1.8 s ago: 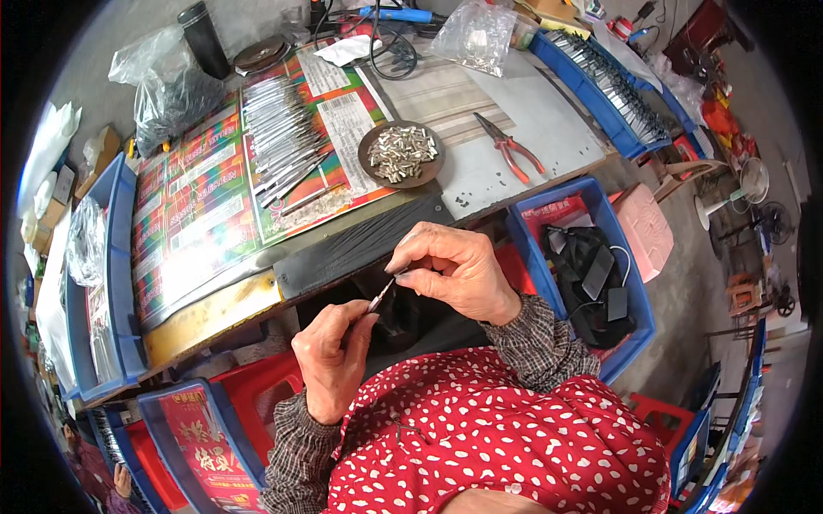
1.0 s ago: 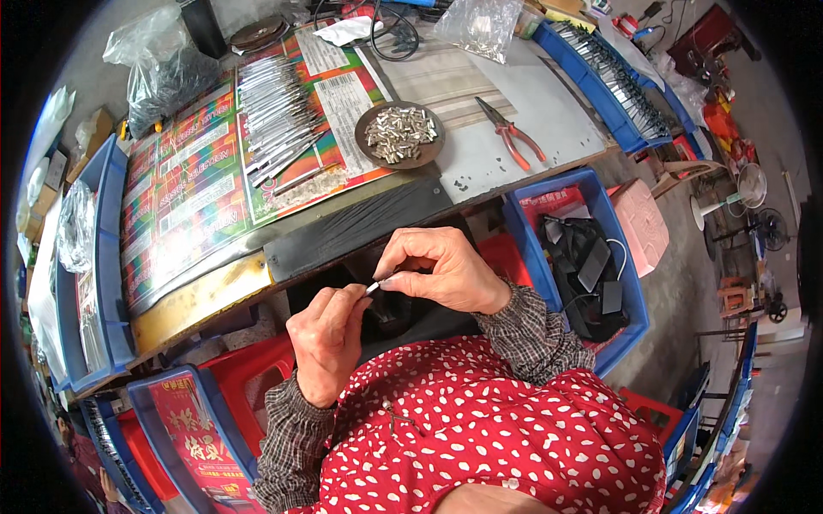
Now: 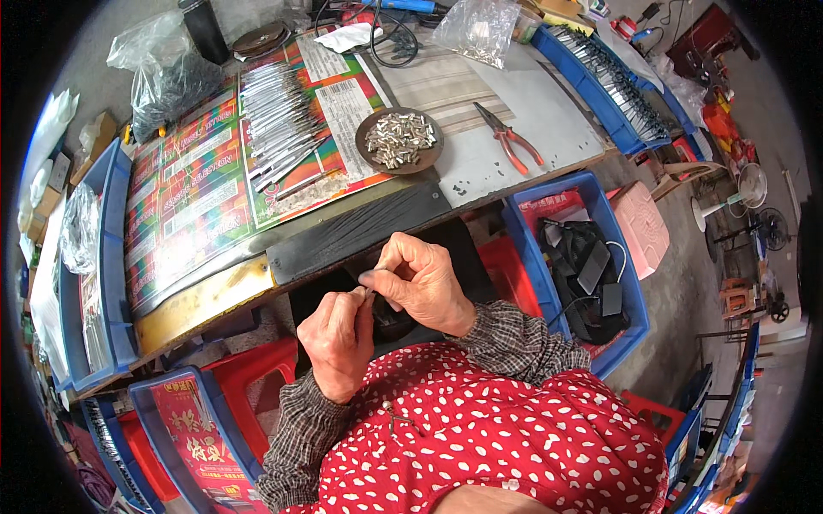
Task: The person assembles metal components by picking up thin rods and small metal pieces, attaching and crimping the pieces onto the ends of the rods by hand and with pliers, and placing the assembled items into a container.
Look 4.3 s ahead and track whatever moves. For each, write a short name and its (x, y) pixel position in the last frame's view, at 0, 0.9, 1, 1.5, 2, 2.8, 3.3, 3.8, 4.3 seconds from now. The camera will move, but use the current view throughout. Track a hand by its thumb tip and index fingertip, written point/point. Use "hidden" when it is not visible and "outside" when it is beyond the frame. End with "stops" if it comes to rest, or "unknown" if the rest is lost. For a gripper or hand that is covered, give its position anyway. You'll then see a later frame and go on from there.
left hand: (367, 298)/(359, 301) (377, 306)/(364, 309) (372, 299)/(361, 304) (376, 303)/(365, 305) (378, 305)/(367, 306) (373, 300)/(362, 301) (372, 298)/(361, 301) (380, 311)/(368, 312) (373, 309)/(361, 304)

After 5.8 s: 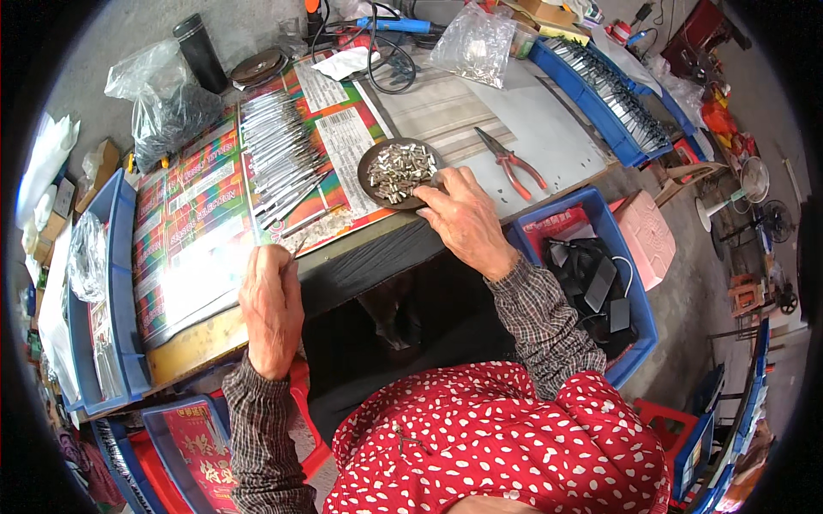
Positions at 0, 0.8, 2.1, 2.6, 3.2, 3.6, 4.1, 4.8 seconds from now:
thin metal rod: (305, 224) (310, 229) (382, 327) (384, 329) stops
small metal piece: hidden (421, 222) (394, 305) (398, 314) (395, 309) hidden hidden hidden
left hand: (289, 264)/(285, 264) (303, 238)/(301, 232) (377, 340)/(372, 330) (375, 338)/(375, 327) (382, 339)/(376, 336) (381, 337)/(374, 335) (382, 337)/(375, 335) (387, 344)/(379, 339)
right hand: (425, 215)/(420, 189) (420, 229)/(425, 215) (406, 301)/(400, 293) (399, 316)/(392, 311) (387, 315)/(396, 313) (380, 314)/(391, 312) (381, 315)/(389, 311) (382, 319)/(393, 318)

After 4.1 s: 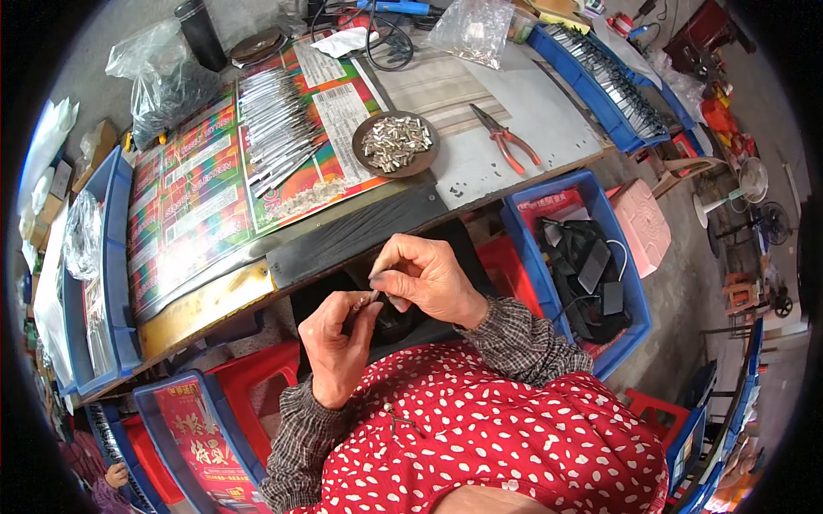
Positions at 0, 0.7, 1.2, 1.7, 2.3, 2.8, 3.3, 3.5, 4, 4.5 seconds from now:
thin metal rod: (374, 297) (376, 302) (380, 310) (370, 299) (366, 302) (366, 302) (285, 286) (257, 246) hidden hidden
small metal piece: hidden hidden hidden hidden (370, 286) (375, 283) (279, 268) (253, 227) hidden hidden
left hand: (372, 307)/(365, 303) (377, 314)/(369, 308) (378, 315)/(372, 316) (373, 306)/(365, 306) (365, 315)/(358, 312) (364, 316)/(353, 313) (301, 283)/(318, 279) (267, 251)/(286, 251) (273, 193)/(270, 176) (276, 191)/(273, 179)
right hand: (371, 281)/(380, 278) (371, 285)/(383, 285) (376, 293)/(383, 292) (367, 282)/(380, 279) (376, 280)/(374, 275) (379, 273)/(380, 271) (422, 186)/(422, 169) (418, 179)/(417, 151) (416, 184)/(414, 161) (416, 184)/(419, 169)

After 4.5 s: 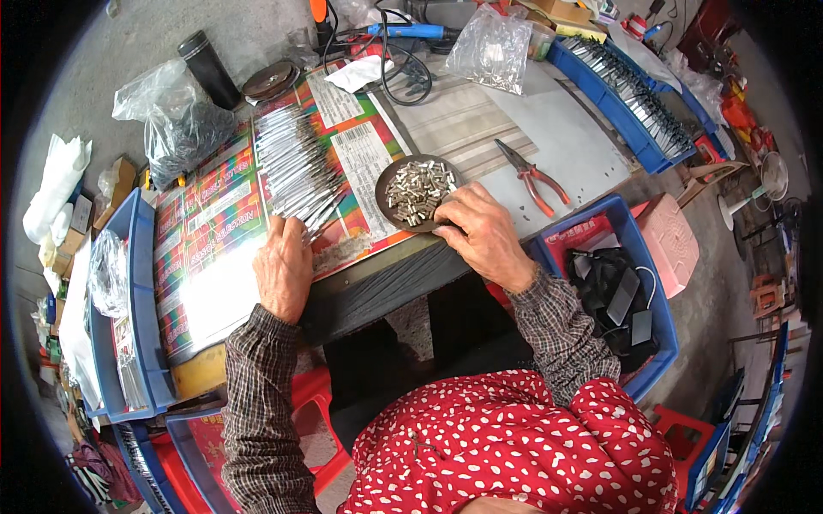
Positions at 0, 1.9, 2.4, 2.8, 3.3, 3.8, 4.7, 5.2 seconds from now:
thin metal rod: (312, 229) (398, 353) (399, 352) hidden hidden hidden hidden (403, 357)
left hand: (301, 240)/(297, 230) (402, 359)/(394, 358) (400, 358)/(394, 357) (403, 359)/(395, 358) (398, 352)/(389, 355) (395, 352)/(385, 356) (402, 363)/(391, 364) (401, 359)/(393, 360)
right hand: (442, 232)/(444, 217) (406, 351)/(404, 345) (399, 342)/(405, 337) (400, 347)/(404, 340) (393, 342)/(404, 341) stops

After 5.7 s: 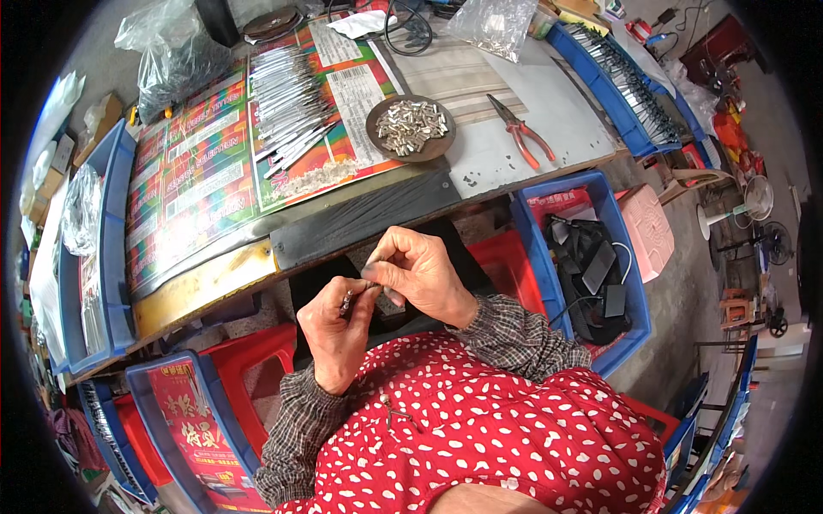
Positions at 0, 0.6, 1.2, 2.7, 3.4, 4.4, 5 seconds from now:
thin metal rod: hidden hidden hidden hidden (297, 154) (380, 275) (377, 282)
small metal piece: hidden hidden hidden hidden (417, 186) (390, 254) (386, 271)
left hand: (370, 289)/(362, 291) (369, 296)/(360, 294) (367, 299)/(361, 296) (305, 163)/(292, 158) (298, 168)/(285, 163) (381, 290)/(367, 284) (382, 289)/(369, 293)
right hand: (366, 268)/(375, 268) (380, 264)/(380, 261) (390, 258)/(390, 256) (422, 169)/(427, 156) (419, 193)/(422, 178) (393, 256)/(387, 245) (383, 278)/(379, 276)

